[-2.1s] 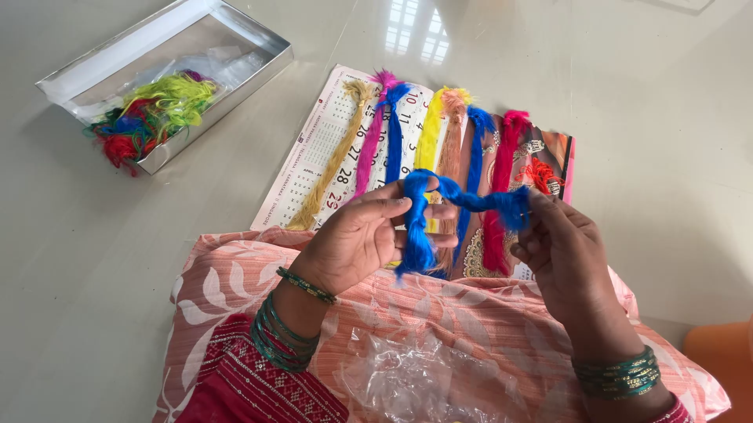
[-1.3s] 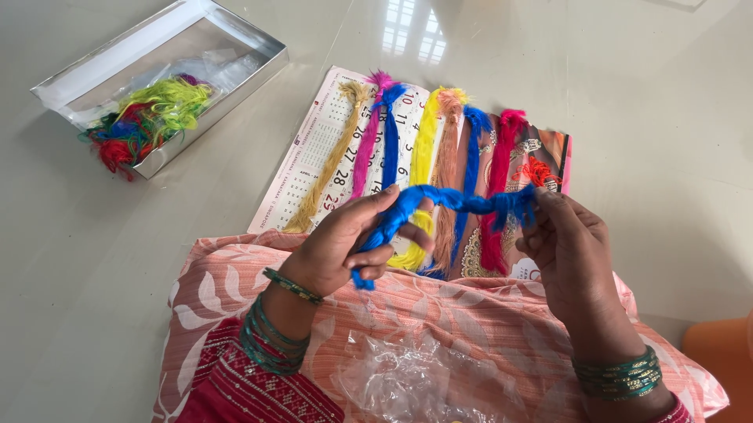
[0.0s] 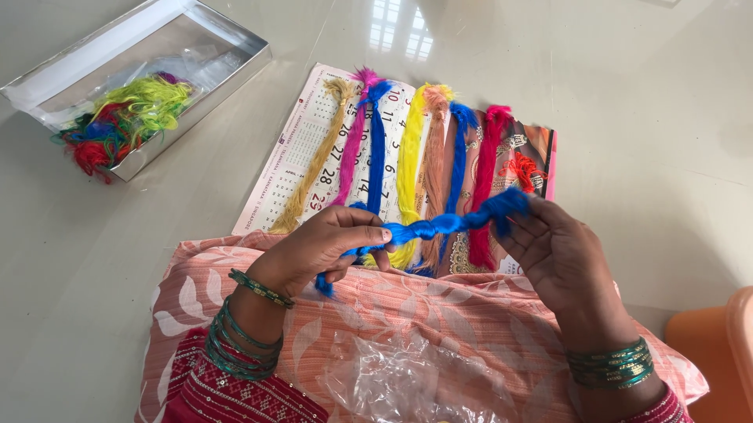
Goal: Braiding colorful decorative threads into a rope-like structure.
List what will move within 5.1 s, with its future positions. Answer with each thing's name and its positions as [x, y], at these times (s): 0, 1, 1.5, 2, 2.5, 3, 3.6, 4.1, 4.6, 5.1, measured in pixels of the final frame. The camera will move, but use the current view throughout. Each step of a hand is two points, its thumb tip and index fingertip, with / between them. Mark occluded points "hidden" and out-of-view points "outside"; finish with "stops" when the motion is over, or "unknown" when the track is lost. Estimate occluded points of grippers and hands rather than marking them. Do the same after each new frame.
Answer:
bright blue thread skein: [418, 230] [398, 250] [408, 224] [418, 219] [424, 242] [411, 234] [420, 233] [429, 239] [418, 234] [411, 234]
left hand: [383, 233]/[387, 243] [376, 216]/[396, 238] [363, 206]/[377, 202] [419, 230]/[412, 209] [410, 226]/[410, 213] [417, 243]/[408, 230] [429, 246]/[419, 239] [415, 221]/[421, 219] [423, 235]/[410, 231] [424, 244]/[414, 239]
right hand: [541, 199]/[521, 199] [408, 269]/[398, 234] [438, 233]/[435, 252] [441, 231]/[438, 251] [442, 233]/[438, 212] [422, 263]/[422, 232] [427, 258]/[438, 247] [450, 229]/[441, 230] [432, 250]/[431, 220] [423, 254]/[430, 242]

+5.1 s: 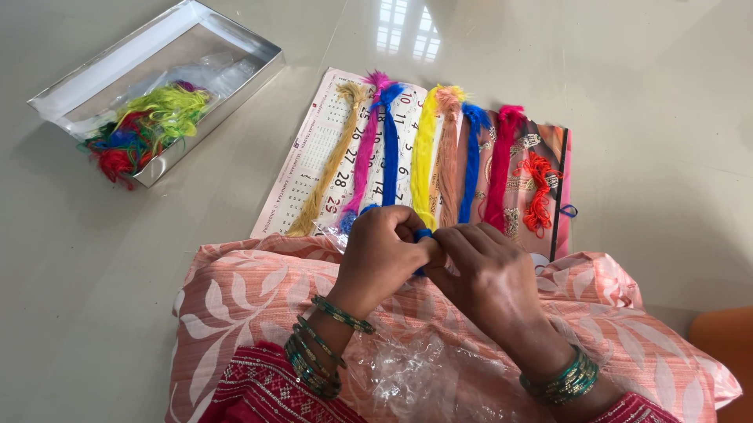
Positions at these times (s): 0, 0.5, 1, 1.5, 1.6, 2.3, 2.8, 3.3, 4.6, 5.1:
bright blue thread skein: [422, 237] [431, 239] [438, 227] [455, 241] [465, 237] [405, 230] [419, 246] [426, 238] [442, 231] [454, 247]
left hand: [436, 247]/[425, 243] [422, 221]/[424, 232] [410, 212]/[414, 220] [433, 234]/[437, 261] [428, 241]/[445, 268] [401, 198]/[416, 182] [384, 192]/[394, 185] [367, 189]/[379, 183] [426, 204]/[459, 225] [424, 215]/[431, 236]
right hand: [434, 258]/[442, 246] [452, 247]/[448, 209] [480, 222]/[478, 233] [544, 201]/[547, 225] [556, 197]/[550, 216] [412, 271]/[430, 194] [484, 216]/[436, 226] [490, 243]/[460, 236] [485, 203]/[455, 204] [536, 217]/[484, 222]

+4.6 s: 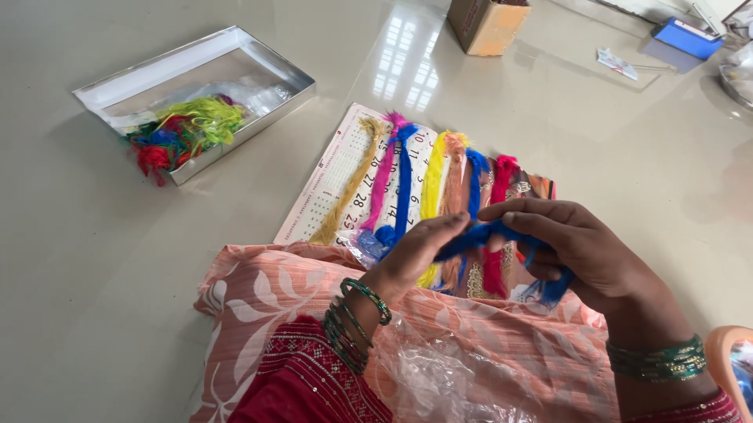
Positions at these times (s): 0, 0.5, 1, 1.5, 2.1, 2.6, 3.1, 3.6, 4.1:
bright blue thread skein: [473, 237] [482, 251] [478, 241] [476, 244] [459, 260] [449, 252] [464, 243] [459, 251] [452, 270]
left hand: [462, 214]/[483, 236] [458, 224]/[461, 243] [447, 232]/[461, 227] [448, 238]/[461, 231] [443, 247]/[457, 241] [438, 237]/[448, 235] [472, 248]/[459, 238] [464, 251]/[460, 252] [457, 255]/[446, 258]
right hand: [514, 215]/[485, 216] [553, 229]/[509, 231] [549, 263]/[530, 238] [532, 276]/[512, 258] [477, 278]/[468, 249] [473, 261]/[473, 243] [475, 260]/[482, 235] [468, 263]/[477, 239] [473, 265]/[471, 241]

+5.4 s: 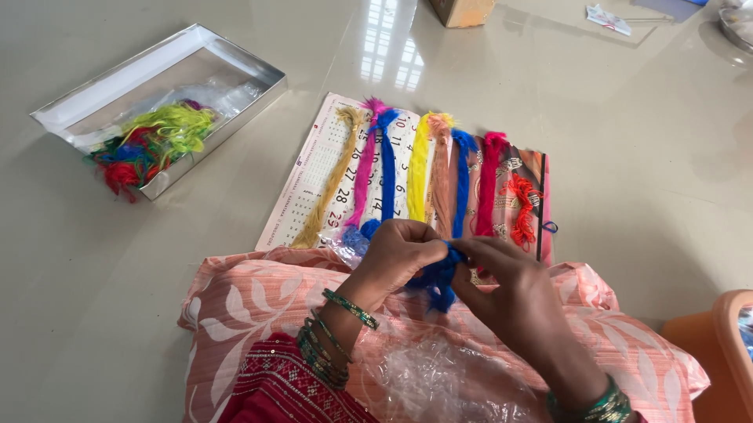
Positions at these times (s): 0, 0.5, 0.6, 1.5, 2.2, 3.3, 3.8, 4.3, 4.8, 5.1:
bright blue thread skein: [440, 270] [449, 268] [452, 263] [446, 250] [458, 246] [490, 239] [442, 220] [444, 215] [463, 199] [489, 161]
left hand: [443, 248]/[443, 255] [452, 247]/[452, 258] [451, 242]/[453, 253] [434, 229]/[437, 244] [430, 227]/[435, 244] [448, 242]/[451, 255] [398, 193]/[410, 198] [441, 228]/[455, 234] [443, 241]/[451, 242] [429, 238]/[418, 226]
right hand: [459, 270]/[455, 238] [469, 265]/[469, 239] [471, 259]/[471, 237] [466, 254]/[467, 231] [516, 229]/[497, 239] [566, 217]/[547, 237] [531, 240]/[523, 242] [493, 214]/[475, 209] [498, 172]/[496, 154] [584, 87]/[581, 70]

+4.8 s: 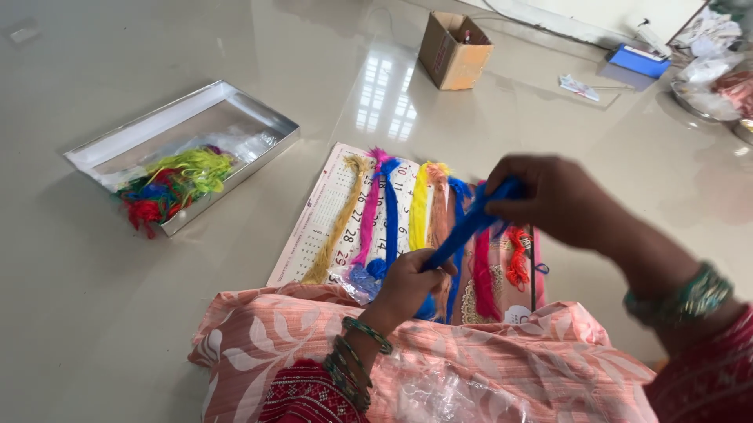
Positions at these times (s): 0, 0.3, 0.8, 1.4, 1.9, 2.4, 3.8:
bright blue thread skein: [461, 233] [480, 201] [491, 237] [443, 234] [499, 177] [568, 158] [310, 229]
left hand: [443, 273]/[450, 274] [428, 272]/[417, 260] [417, 263]/[419, 235] [470, 255]/[435, 198] [420, 259]/[424, 259] [434, 281]/[423, 251] [279, 289]/[285, 291]
right hand: [493, 209]/[490, 194] [559, 142]/[555, 129] [500, 194]/[498, 185] [430, 238]/[447, 221] [594, 87]/[604, 91] [596, 99]/[620, 80] [343, 149]/[350, 156]

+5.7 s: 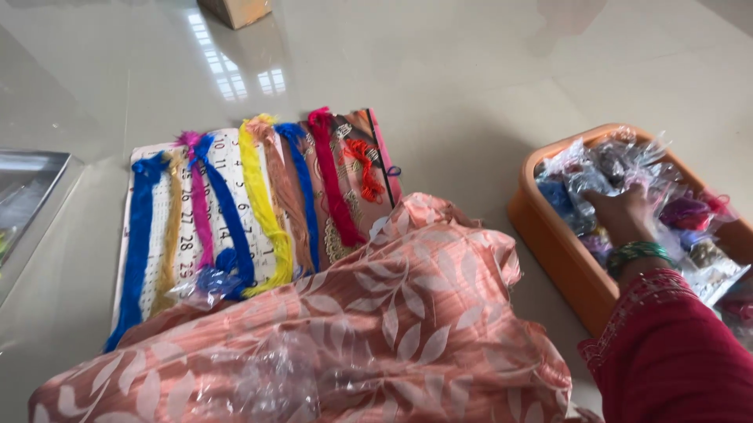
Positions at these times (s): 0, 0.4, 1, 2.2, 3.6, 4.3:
grey thread bundle: [591, 188] [568, 165] [219, 264] [227, 265] [208, 253] [319, 200]
small clear plastic packet: [591, 186] [572, 164] [222, 260] [232, 262] [215, 250] [214, 268]
right hand: [587, 196]/[625, 186] [574, 173]/[585, 148] [250, 234]/[247, 234] [250, 248]/[246, 248] [243, 243]/[227, 239] [326, 171]/[310, 177]

